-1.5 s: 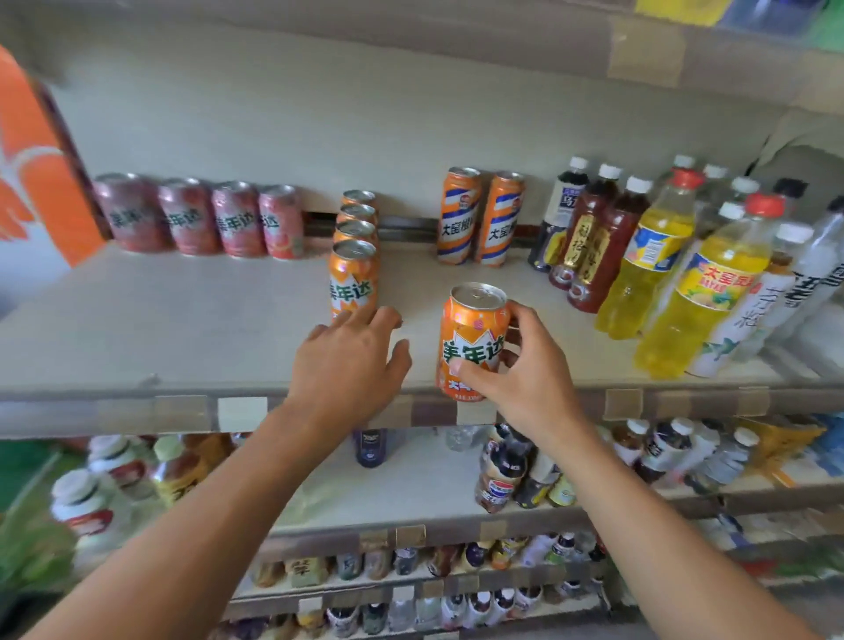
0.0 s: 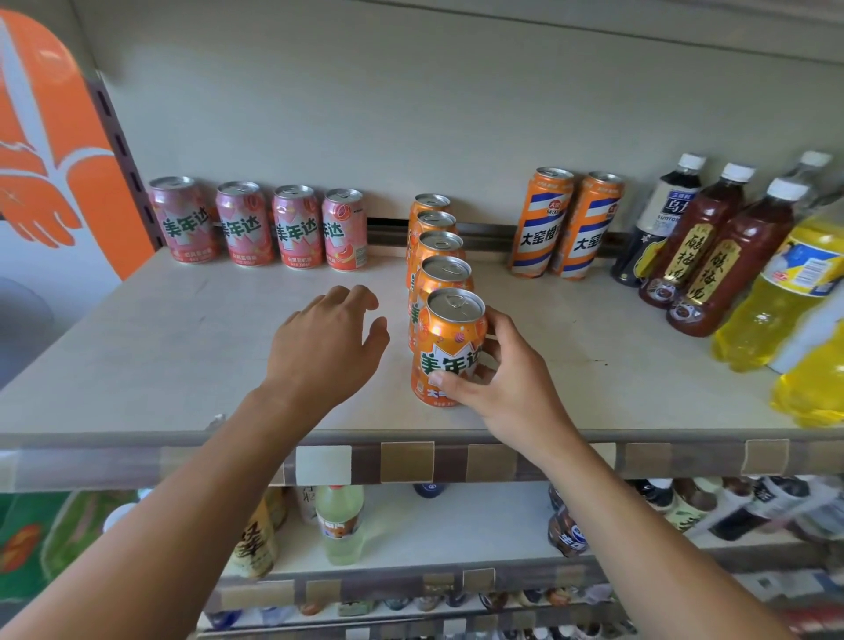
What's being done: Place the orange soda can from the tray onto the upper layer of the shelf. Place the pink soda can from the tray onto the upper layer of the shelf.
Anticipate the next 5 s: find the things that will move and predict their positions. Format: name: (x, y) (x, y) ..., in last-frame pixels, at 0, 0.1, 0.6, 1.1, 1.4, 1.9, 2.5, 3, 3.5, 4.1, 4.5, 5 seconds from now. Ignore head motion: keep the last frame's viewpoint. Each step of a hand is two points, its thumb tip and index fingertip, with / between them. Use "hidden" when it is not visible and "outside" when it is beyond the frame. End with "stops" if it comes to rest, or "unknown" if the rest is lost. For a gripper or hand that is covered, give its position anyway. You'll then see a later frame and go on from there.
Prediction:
pink Mirinda soda can: hidden hidden hidden hidden hidden hidden hidden hidden outside outside (129, 468) (110, 253)
left hand: (384, 312)/(372, 294) (385, 316)/(372, 296) (393, 349)/(382, 328) (617, 499)/(597, 466) outside/(823, 618) outside outside outside outside outside/(326, 587) (30, 431)/(54, 396) (31, 279)/(41, 266)
right hand: (430, 375)/(463, 312) (431, 375)/(462, 312) (444, 383)/(482, 319) (720, 538)/(731, 485) outside outside unknown

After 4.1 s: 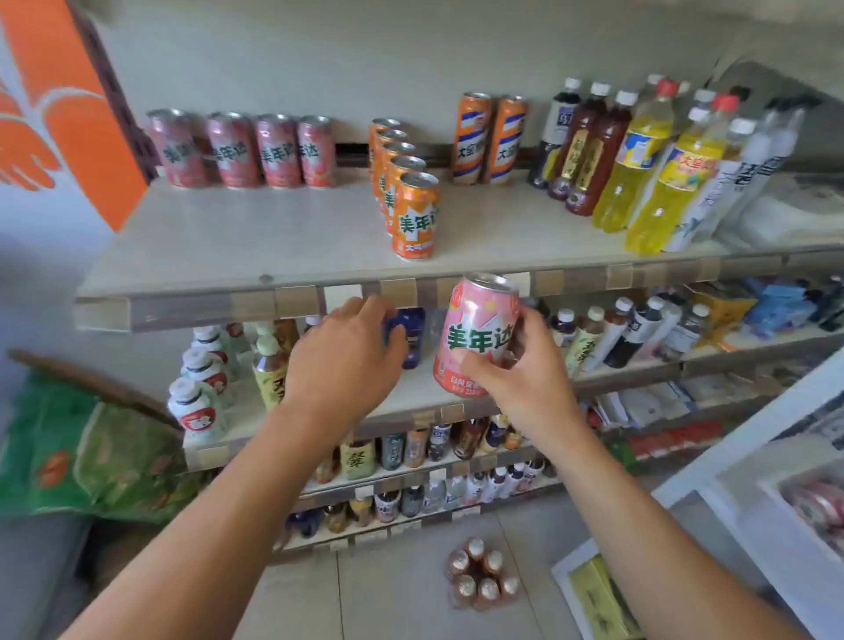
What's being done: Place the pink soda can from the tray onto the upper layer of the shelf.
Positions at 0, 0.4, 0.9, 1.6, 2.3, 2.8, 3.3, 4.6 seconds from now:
pink Mirinda soda can: (476, 335) (256, 247) (167, 155) (164, 155) (171, 158) stops
left hand: (388, 320)/(382, 309) (196, 243)/(193, 233) (127, 176)/(123, 170) (132, 163)/(130, 159) (129, 173)/(128, 168) (161, 185)/(159, 178) (217, 221)/(221, 210) outside
right hand: (444, 357)/(478, 306) (242, 276)/(282, 221) (164, 181)/(185, 146) (160, 181)/(184, 156) (167, 190)/(189, 169) (215, 196)/(228, 184) (268, 231)/(291, 210) outside

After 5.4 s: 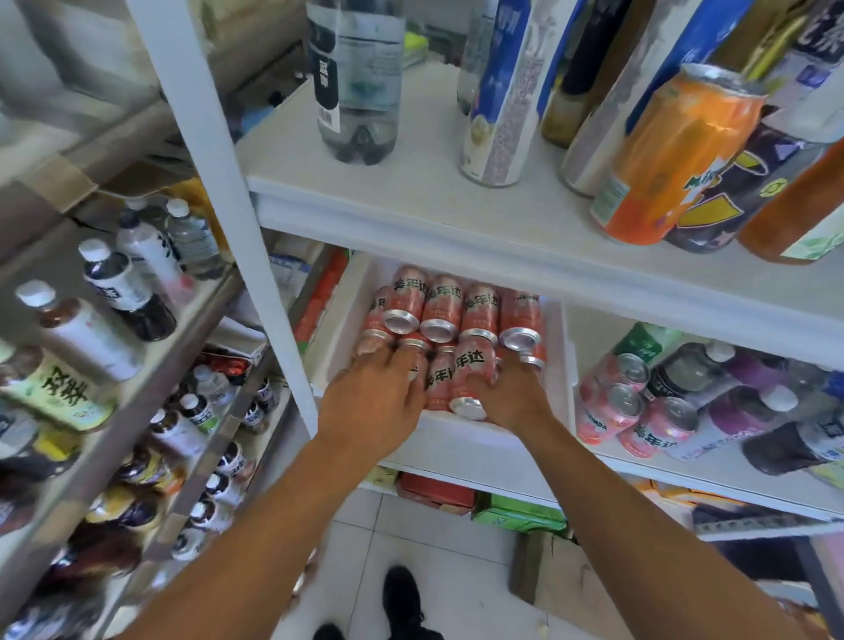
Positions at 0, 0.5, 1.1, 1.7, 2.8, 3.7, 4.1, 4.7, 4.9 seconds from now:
pink Mirinda soda can: (472, 376) (470, 371) (345, 386) outside hidden hidden hidden hidden hidden
left hand: (416, 373)/(409, 356) (397, 362)/(390, 349) (234, 409)/(233, 383) outside unknown
right hand: (458, 372)/(482, 352) (451, 375)/(472, 356) (331, 399)/(362, 331) outside unknown

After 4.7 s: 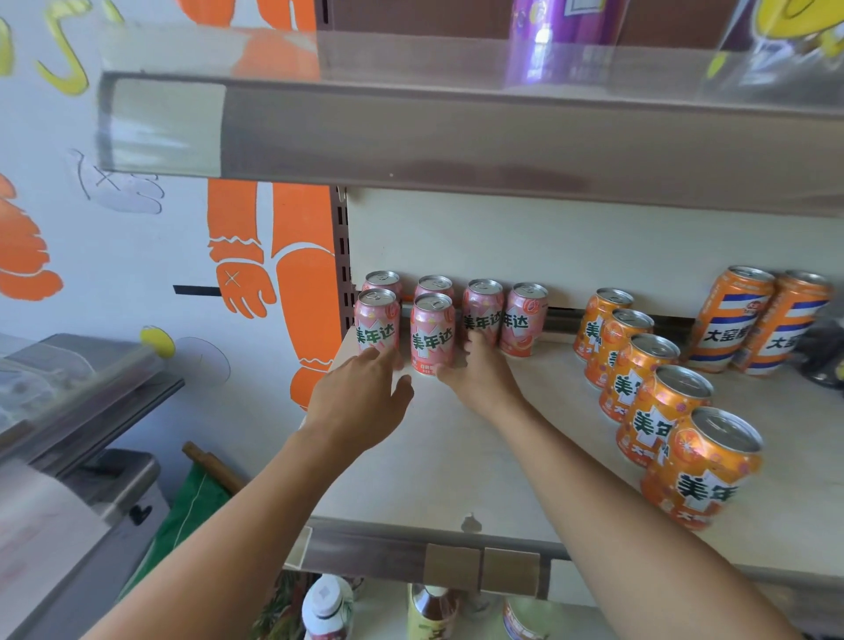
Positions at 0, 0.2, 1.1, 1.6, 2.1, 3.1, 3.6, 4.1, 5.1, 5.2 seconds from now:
left hand: (410, 367)/(399, 355) (417, 375)/(409, 359) outside unknown
right hand: (435, 370)/(457, 344) (453, 378)/(475, 342) outside unknown

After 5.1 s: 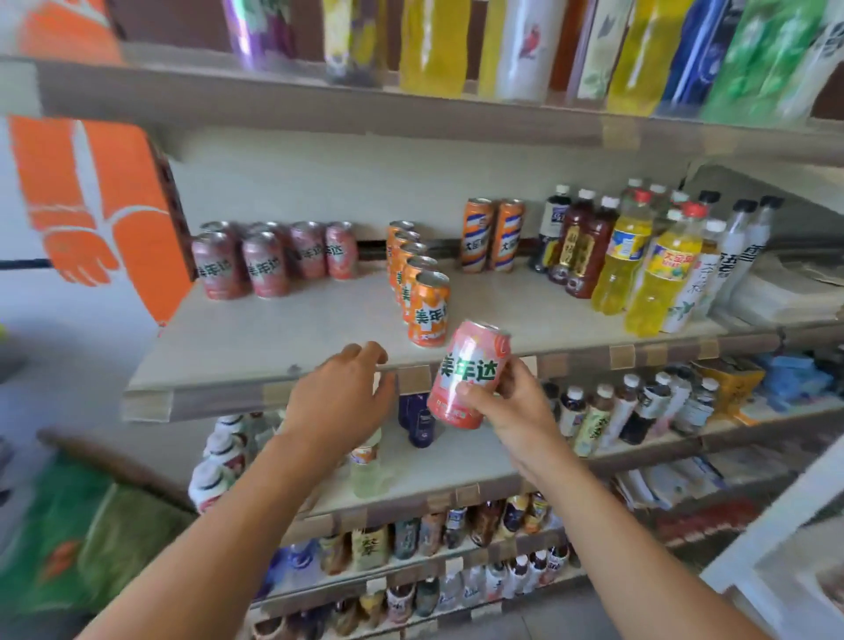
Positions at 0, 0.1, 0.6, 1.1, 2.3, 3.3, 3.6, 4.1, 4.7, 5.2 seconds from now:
pink Mirinda soda can: (468, 373) (413, 358) (323, 298) (311, 265) stops
left hand: (381, 363)/(376, 347) (338, 352)/(335, 335) (266, 320)/(263, 308) (269, 284)/(264, 277) (278, 279)/(272, 275) (302, 320)/(302, 302) (371, 358)/(373, 339) (548, 403)/(544, 385) outside outside
right hand: (446, 391)/(465, 354) (395, 378)/(420, 340) (306, 313)/(334, 284) (303, 279)/(326, 250) (309, 276)/(313, 256) (330, 320)/(348, 294) (405, 361)/(423, 337) (587, 419)/(609, 399) outside outside

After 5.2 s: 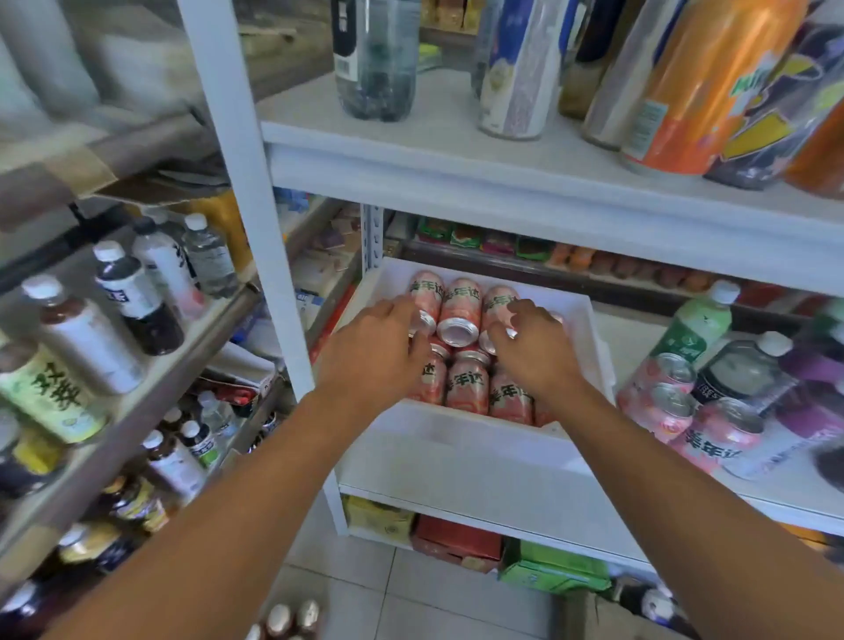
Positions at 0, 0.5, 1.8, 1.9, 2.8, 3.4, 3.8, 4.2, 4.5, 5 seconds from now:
pink Mirinda soda can: (497, 315) (498, 315) (331, 347) (189, 355) hidden hidden hidden hidden hidden hidden
left hand: (422, 323)/(415, 305) (452, 315)/(443, 301) (177, 366)/(178, 336) (12, 389)/(28, 349) unknown
right hand: (496, 317)/(510, 305) (496, 300)/(521, 301) (299, 363)/(343, 303) (161, 379)/(222, 294) unknown

